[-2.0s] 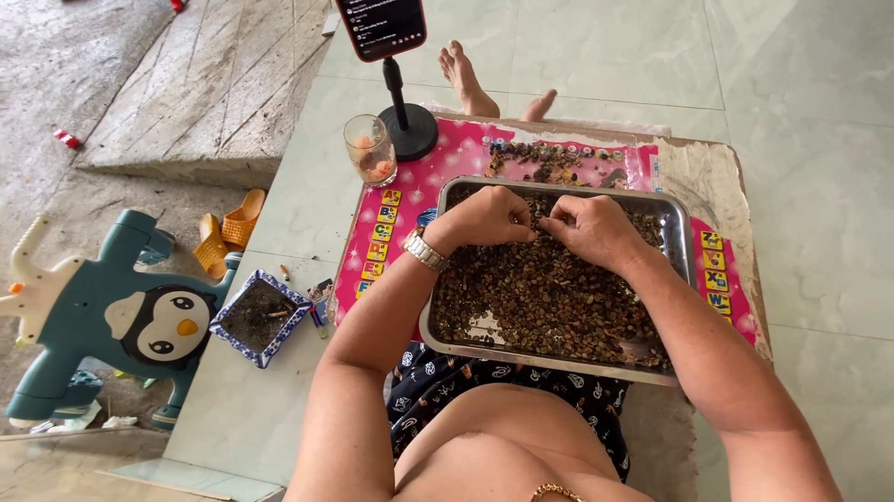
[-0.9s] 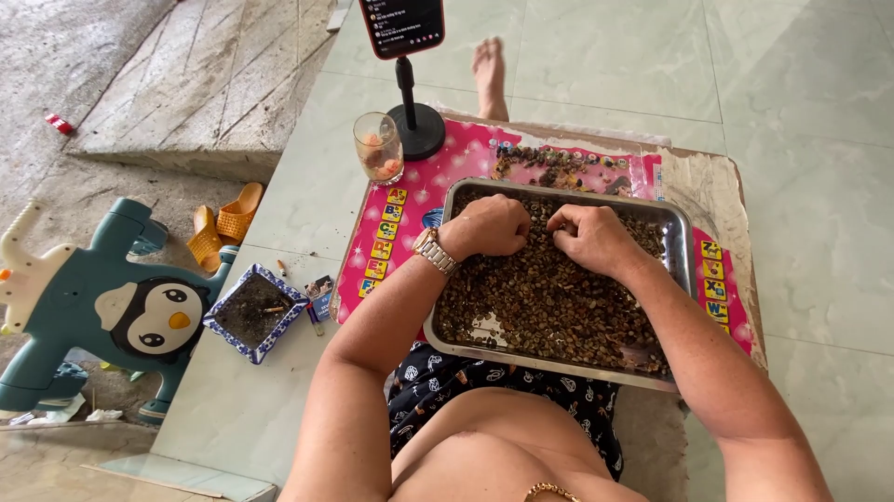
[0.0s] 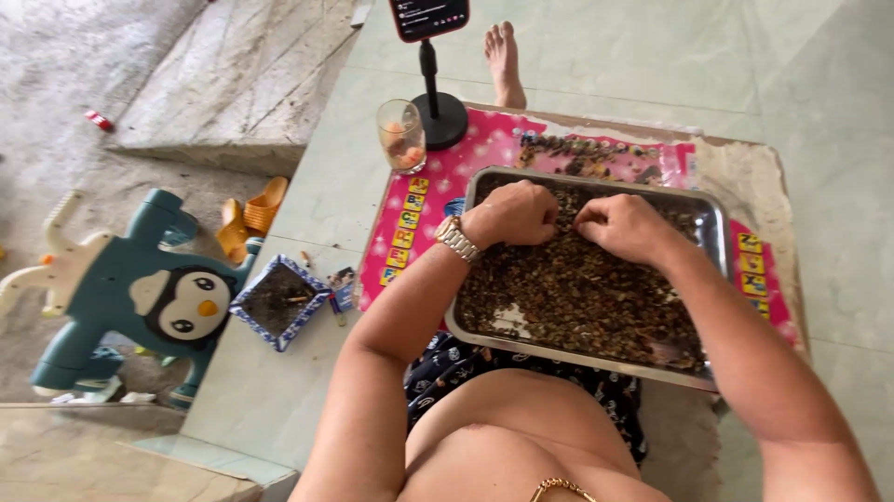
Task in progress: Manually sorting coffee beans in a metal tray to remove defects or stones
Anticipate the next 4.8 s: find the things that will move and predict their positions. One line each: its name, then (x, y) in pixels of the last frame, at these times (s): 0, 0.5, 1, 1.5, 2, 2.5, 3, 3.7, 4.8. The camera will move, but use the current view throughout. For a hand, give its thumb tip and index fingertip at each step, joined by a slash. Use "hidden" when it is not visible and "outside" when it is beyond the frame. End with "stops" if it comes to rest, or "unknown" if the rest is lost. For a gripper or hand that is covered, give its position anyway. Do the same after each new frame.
left hand: (548, 233)/(542, 232) (557, 235)/(550, 240) (557, 241)/(556, 232) (559, 223)/(557, 221) (553, 242)/(549, 241) (562, 223)/(546, 231) (561, 247)/(558, 238) (571, 222)/(553, 232) (556, 233)/(548, 234)
right hand: (586, 234)/(576, 236) (573, 235)/(577, 240) (583, 226)/(587, 226) (575, 248)/(579, 240) (572, 246)/(581, 243) (582, 232)/(584, 240) (587, 223)/(583, 223) (582, 232)/(591, 239) (578, 250)/(579, 247)

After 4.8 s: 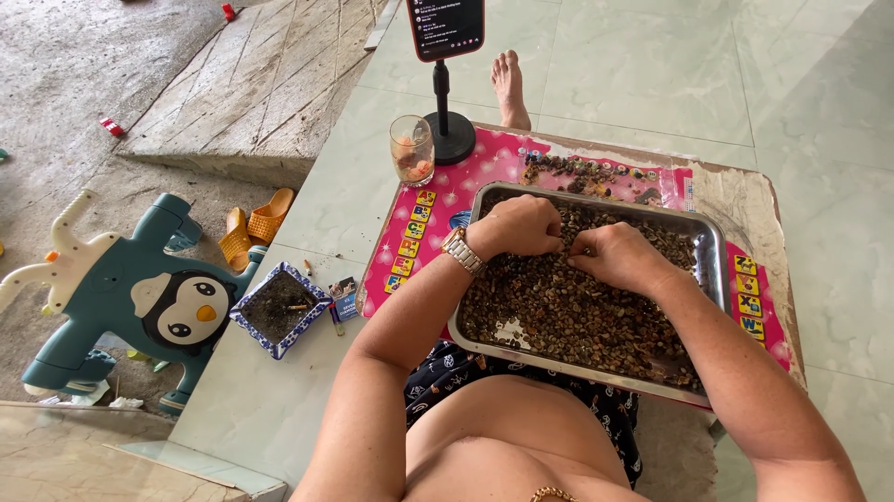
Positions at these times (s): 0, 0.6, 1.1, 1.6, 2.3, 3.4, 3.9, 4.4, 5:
left hand: (554, 245)/(546, 246) (556, 234)/(549, 238) (547, 258)/(542, 256) (544, 249)/(541, 243) (547, 253)/(535, 249) (590, 146)/(582, 155) (573, 205)/(575, 200) (566, 229)/(566, 222) (559, 263)/(558, 258)
right hand: (575, 262)/(576, 260) (571, 271)/(573, 259) (574, 261)/(579, 261) (570, 265)/(577, 260) (595, 221)/(592, 235) (586, 170)/(590, 166) (686, 461)/(675, 440) (637, 467)/(630, 472) (569, 279)/(572, 273)

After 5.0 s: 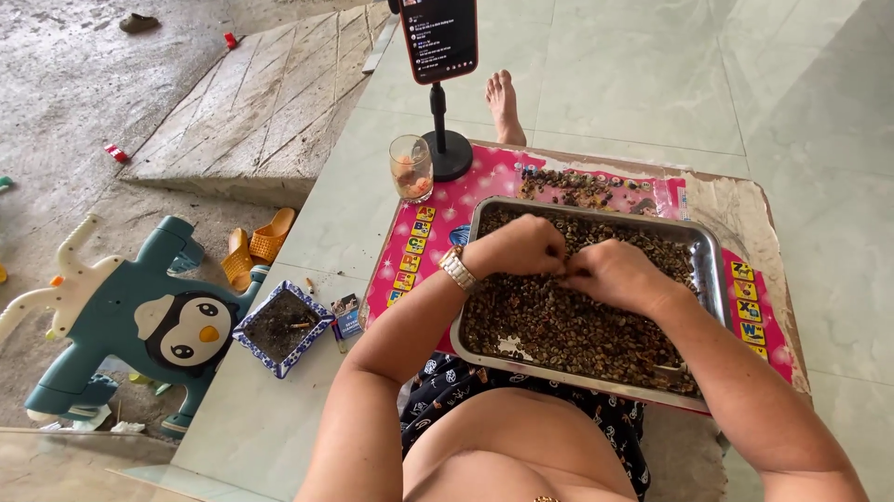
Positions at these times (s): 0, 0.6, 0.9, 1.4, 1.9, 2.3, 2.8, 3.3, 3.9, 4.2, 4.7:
left hand: (560, 270)/(559, 266) (556, 217)/(554, 218) (550, 204)/(550, 209) (546, 263)/(537, 264) (545, 213)/(551, 218) (551, 261)/(552, 255) (550, 235)/(553, 240) (550, 274)/(550, 262) (543, 207)/(548, 213) (553, 268)/(550, 258) (554, 204)/(550, 220)
right hand: (570, 286)/(573, 280) (592, 227)/(593, 239) (587, 235)/(587, 241) (577, 254)/(580, 247) (576, 257)/(571, 253) (586, 246)/(574, 240) (572, 270)/(572, 263) (571, 273)/(573, 260) (578, 259)/(572, 255) (572, 256)/(573, 254) (592, 239)/(584, 233)

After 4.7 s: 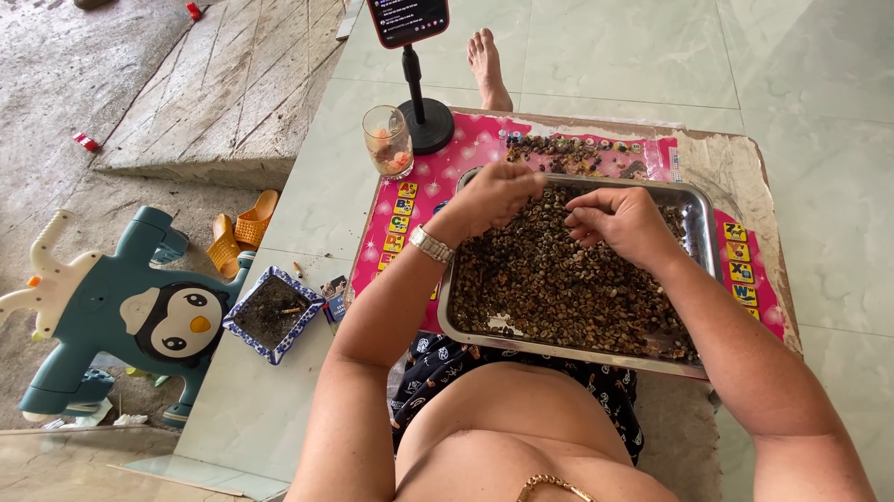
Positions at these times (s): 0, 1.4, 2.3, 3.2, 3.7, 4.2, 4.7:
left hand: (538, 178)/(535, 195) (538, 228)/(516, 229) (538, 195)/(539, 200) (541, 221)/(543, 220) (538, 235)/(535, 229) (542, 219)/(536, 222) (543, 225)/(537, 226)
right hand: (580, 212)/(571, 206) (484, 479)/(462, 438) (571, 226)/(571, 229) (558, 232)/(560, 235) (555, 217)/(580, 236) (569, 206)/(566, 219) (560, 247)/(562, 244)

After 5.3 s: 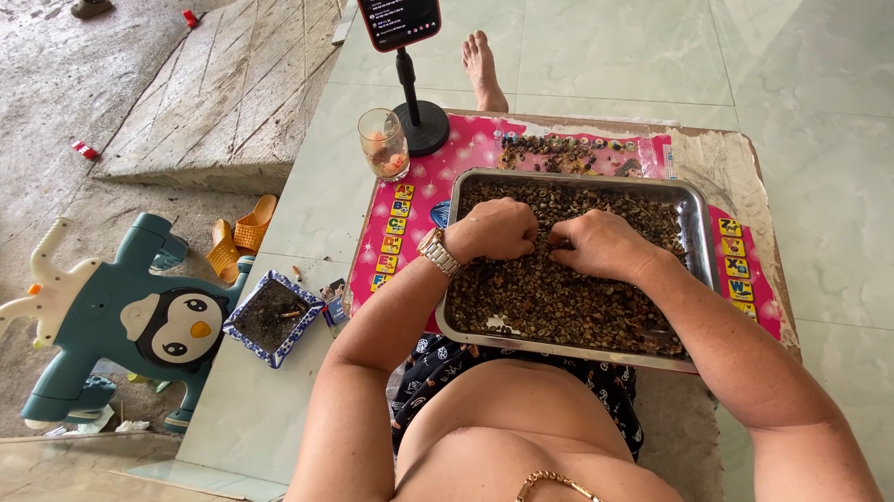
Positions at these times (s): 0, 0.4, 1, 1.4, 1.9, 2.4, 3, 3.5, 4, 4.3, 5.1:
left hand: (531, 246)/(522, 248) (539, 211)/(534, 216) (546, 227)/(541, 226) (536, 255)/(531, 248) (542, 224)/(531, 228) (543, 233)/(531, 232) (545, 194)/(531, 212) (550, 221)/(528, 230) (535, 245)/(524, 244) (539, 220)/(529, 221) (540, 253)/(544, 249)
right hand: (557, 256)/(558, 251) (556, 227)/(569, 234) (572, 208)/(574, 220) (563, 229)/(563, 233) (553, 259)/(553, 256) (563, 220)/(569, 233) (593, 211)/(586, 220) (596, 203)/(596, 218) (554, 244)/(552, 235) (552, 257)/(550, 252) (586, 205)/(570, 213)

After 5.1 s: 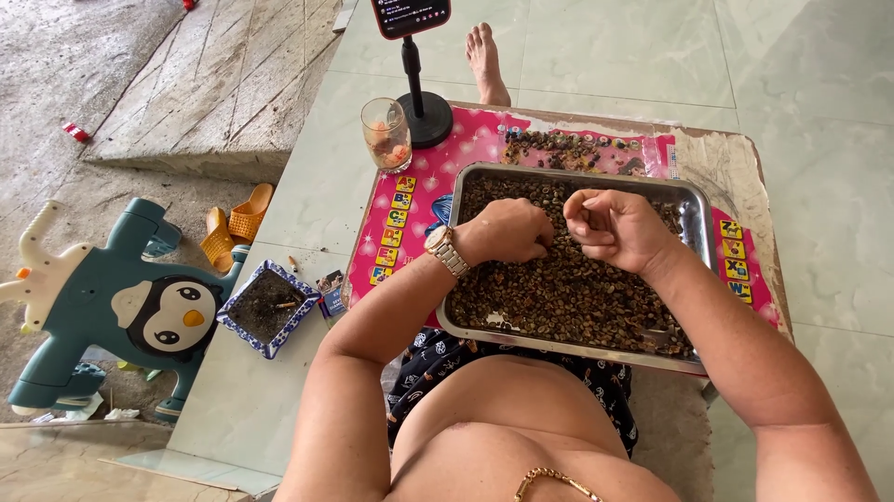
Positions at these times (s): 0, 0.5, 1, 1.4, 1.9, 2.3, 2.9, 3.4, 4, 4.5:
left hand: (541, 250)/(545, 246) (534, 232)/(528, 235) (537, 187)/(536, 197) (534, 231)/(538, 230) (540, 240)/(525, 250) (546, 212)/(536, 223) (545, 206)/(530, 215) (544, 202)/(533, 208) (543, 234)/(545, 232) (535, 241)/(535, 241)
right hand: (589, 203)/(574, 211) (555, 254)/(552, 247) (549, 253)/(547, 252) (551, 260)/(553, 257) (591, 197)/(590, 201) (555, 221)/(560, 229) (543, 252)/(543, 248) (564, 215)/(561, 218) (556, 239)/(550, 236) (554, 239)/(551, 243)

